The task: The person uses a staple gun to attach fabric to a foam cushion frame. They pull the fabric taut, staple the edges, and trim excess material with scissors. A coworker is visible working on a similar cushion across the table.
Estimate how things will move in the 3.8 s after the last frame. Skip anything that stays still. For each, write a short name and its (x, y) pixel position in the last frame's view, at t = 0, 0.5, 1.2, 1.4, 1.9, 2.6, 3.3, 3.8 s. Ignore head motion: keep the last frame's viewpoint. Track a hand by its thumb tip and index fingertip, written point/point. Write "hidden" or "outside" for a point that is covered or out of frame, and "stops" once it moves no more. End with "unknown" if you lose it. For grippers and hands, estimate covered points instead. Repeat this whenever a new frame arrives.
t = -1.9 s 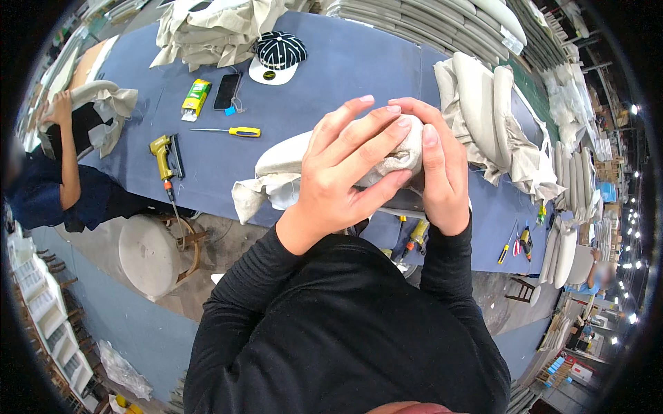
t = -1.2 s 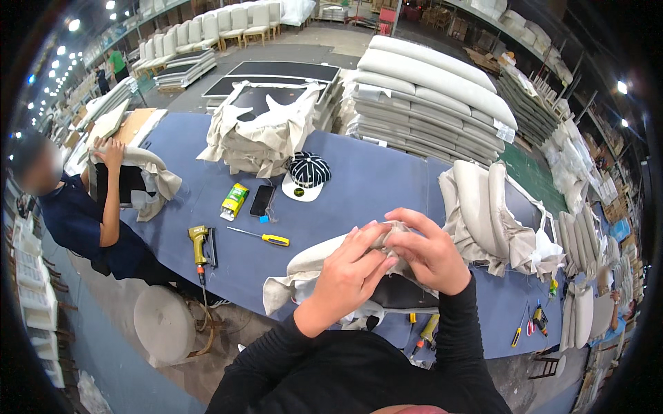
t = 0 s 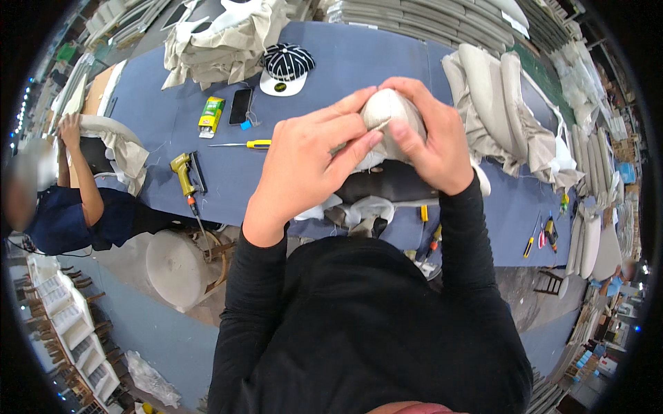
beige fabric-covered seat cushion: (378, 166) (371, 161) (362, 169) (355, 184) (302, 171) (328, 152) (320, 143) (320, 142)
yellow pneumatic staple gun: (431, 238) (431, 238) (431, 238) (431, 238) (452, 213) (442, 185) (378, 184) (370, 187)
left hand: (371, 138)/(353, 139) (363, 128)/(349, 128) (358, 141)/(328, 153) (351, 167)/(336, 102) (232, 155)/(209, 124) (313, 109)/(289, 59) (323, 127)/(297, 77) (320, 131)/(297, 80)
right hand: (387, 124)/(389, 89) (370, 114)/(380, 80) (367, 132)/(371, 89) (359, 154)/(353, 108) (436, 219)/(449, 205) (459, 173)/(433, 164) (377, 181)/(353, 170) (362, 180)/(344, 174)

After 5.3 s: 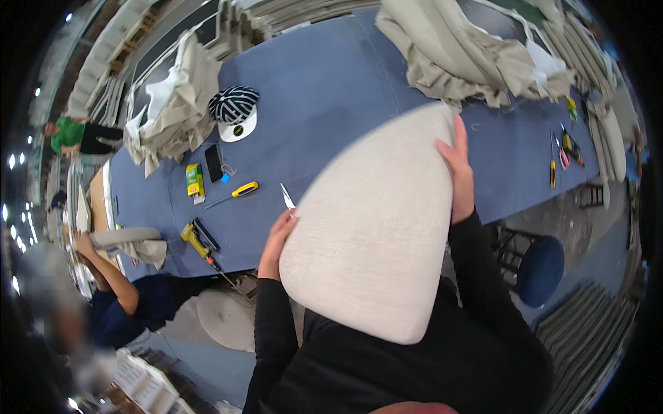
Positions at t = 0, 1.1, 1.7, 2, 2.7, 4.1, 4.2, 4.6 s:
beige fabric-covered seat cushion: (378, 228) (358, 158) (357, 159) (356, 158) (345, 156) (263, 196) (271, 200) (297, 195)
yellow pneumatic staple gun: hidden (457, 177) (457, 177) (457, 177) (457, 177) (451, 183) (452, 178) (410, 176)
left hand: (295, 218)/(297, 209) (305, 176)/(292, 159) (307, 180)/(294, 162) (308, 178)/(295, 161) (310, 183)/(296, 164) (240, 220)/(223, 154) (256, 194)/(242, 123) (327, 144)/(318, 101)
right hand: (442, 141)/(451, 113) (440, 161)/(423, 174) (436, 155)/(418, 174) (438, 157)/(418, 172) (378, 80)/(373, 95) (438, 200)/(452, 178) (446, 183)/(458, 170) (406, 172)/(415, 142)

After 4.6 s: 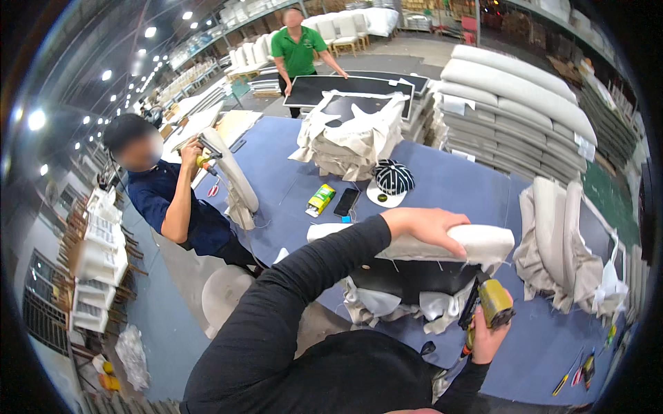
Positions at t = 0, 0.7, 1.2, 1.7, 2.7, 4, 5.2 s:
beige fabric-covered seat cushion: (414, 271) (404, 276) (429, 265) (443, 285) (440, 293) (436, 284) (408, 260)
yellow pneumatic staple gun: (489, 305) (474, 307) (480, 304) (453, 390) (417, 411) outside (495, 348)
left hand: (461, 256)/(468, 227) (484, 231)/(480, 237) (484, 227)/(485, 233) (476, 237)/(489, 215) (470, 214)/(477, 199) (459, 203)/(466, 184) (446, 194)/(447, 181)
right hand: (480, 308)/(498, 293) (469, 308)/(486, 292) (456, 318)/(477, 295) (432, 377)/(450, 370) (401, 403)/(409, 406) outside (466, 342)/(488, 327)

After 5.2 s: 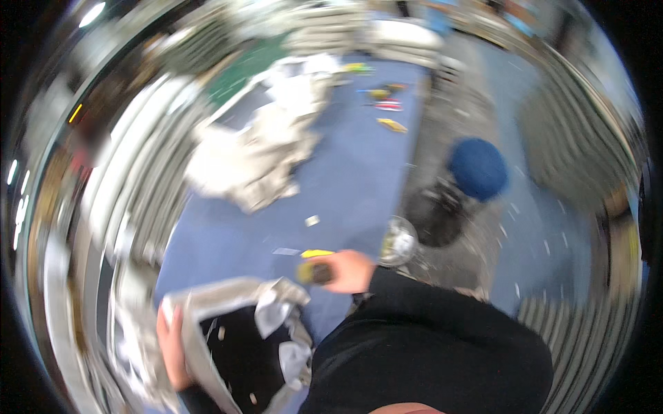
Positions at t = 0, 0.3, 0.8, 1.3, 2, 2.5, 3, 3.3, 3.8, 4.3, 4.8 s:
beige fabric-covered seat cushion: (240, 347) (229, 353) (238, 357) (231, 352) (227, 350) (220, 350) (222, 349) (223, 354) (239, 371) (253, 376) (246, 375)
yellow pneumatic staple gun: (316, 273) (323, 276) (229, 285) (227, 290) (227, 299) (226, 298) (216, 294) (220, 292) (243, 278) (231, 277) (236, 292)
left hand: (176, 311)/(168, 301) (188, 303)/(183, 293) (156, 306)/(175, 299) (167, 298)/(181, 293) (161, 295)/(185, 301) (186, 300)/(163, 281) (196, 310)/(165, 279) (198, 308)/(163, 278) (206, 326)/(181, 325) (201, 332)/(181, 338) (201, 323)/(175, 319)
right hand: (322, 286)/(307, 261) (323, 291)/(319, 277) (235, 301)/(229, 288) (231, 306)/(220, 291) (234, 310)/(212, 294) (231, 311)/(216, 294) (222, 305)/(205, 289) (226, 304)/(207, 288) (254, 289)/(240, 276) (233, 296)/(228, 281) (237, 307)/(219, 289)

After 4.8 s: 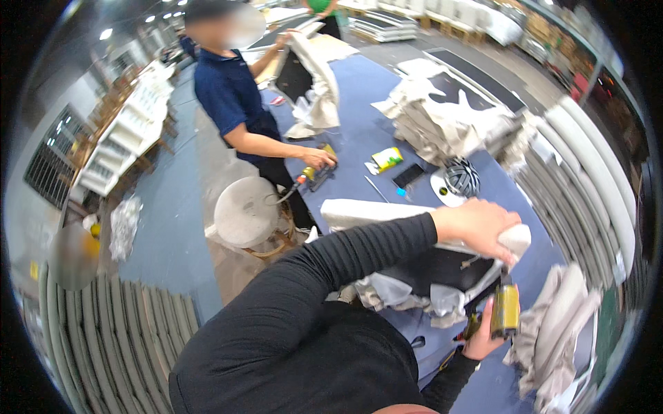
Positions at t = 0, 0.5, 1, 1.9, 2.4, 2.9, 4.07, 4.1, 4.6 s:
beige fabric-covered seat cushion: (425, 259) (447, 250) (465, 259) (442, 255) (441, 260) (455, 251) (447, 252) (449, 252) (465, 255)
yellow pneumatic staple gun: (501, 308) (508, 286) (509, 281) (511, 291) (515, 295) (504, 291) (516, 287) (515, 288) (513, 281)
left hand: (504, 264)/(512, 225) (515, 212)/(496, 219) (515, 244)/(540, 230) (504, 258)/(544, 240) (521, 218)/(504, 227) (525, 218)/(510, 232) (516, 250)/(542, 236) (514, 249)/(542, 235) (501, 247)/(537, 233)
right hand: (490, 301)/(511, 291) (498, 282)/(516, 272) (499, 278)/(509, 272) (502, 285)/(509, 285) (503, 287)/(505, 290) (495, 286)/(507, 278) (502, 283)/(508, 282) (503, 282)/(509, 282) (501, 281)/(520, 267)

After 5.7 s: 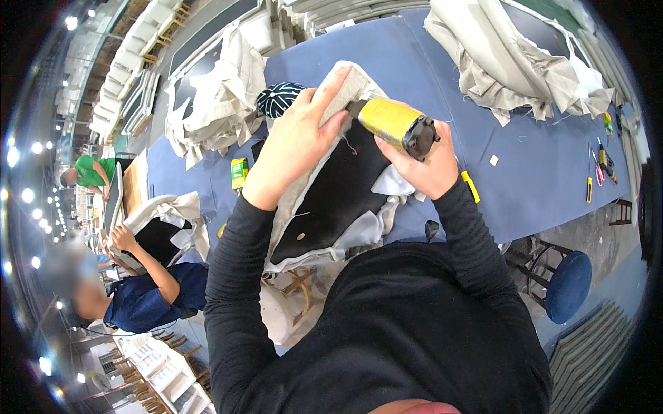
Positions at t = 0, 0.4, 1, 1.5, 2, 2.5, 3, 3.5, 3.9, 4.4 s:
beige fabric-covered seat cushion: (331, 178) (332, 177) (331, 178) (330, 182) (325, 183) (332, 186) (338, 172) (366, 123) (358, 118) (365, 120)
yellow pneumatic staple gun: (394, 125) (387, 136) (385, 145) (368, 167) (363, 168) (362, 169) (431, 207) (399, 205) (365, 197) (360, 200)
left hand: (342, 117)/(345, 68) (335, 130)/(345, 69) (328, 138)/(334, 77) (328, 145)/(338, 77) (326, 151)/(333, 76) (331, 154)/(330, 76) (360, 116)/(332, 60) (359, 119)/(330, 67) (284, 146)/(295, 154) (306, 169)/(297, 134)
right hand: (380, 142)/(380, 114) (380, 156)/(377, 119) (380, 163)/(375, 123) (370, 184)/(357, 138) (366, 188)/(352, 142) (363, 189)/(349, 146) (426, 218)/(420, 196) (393, 218)/(384, 194) (358, 210)/(348, 177) (356, 214)/(345, 180)

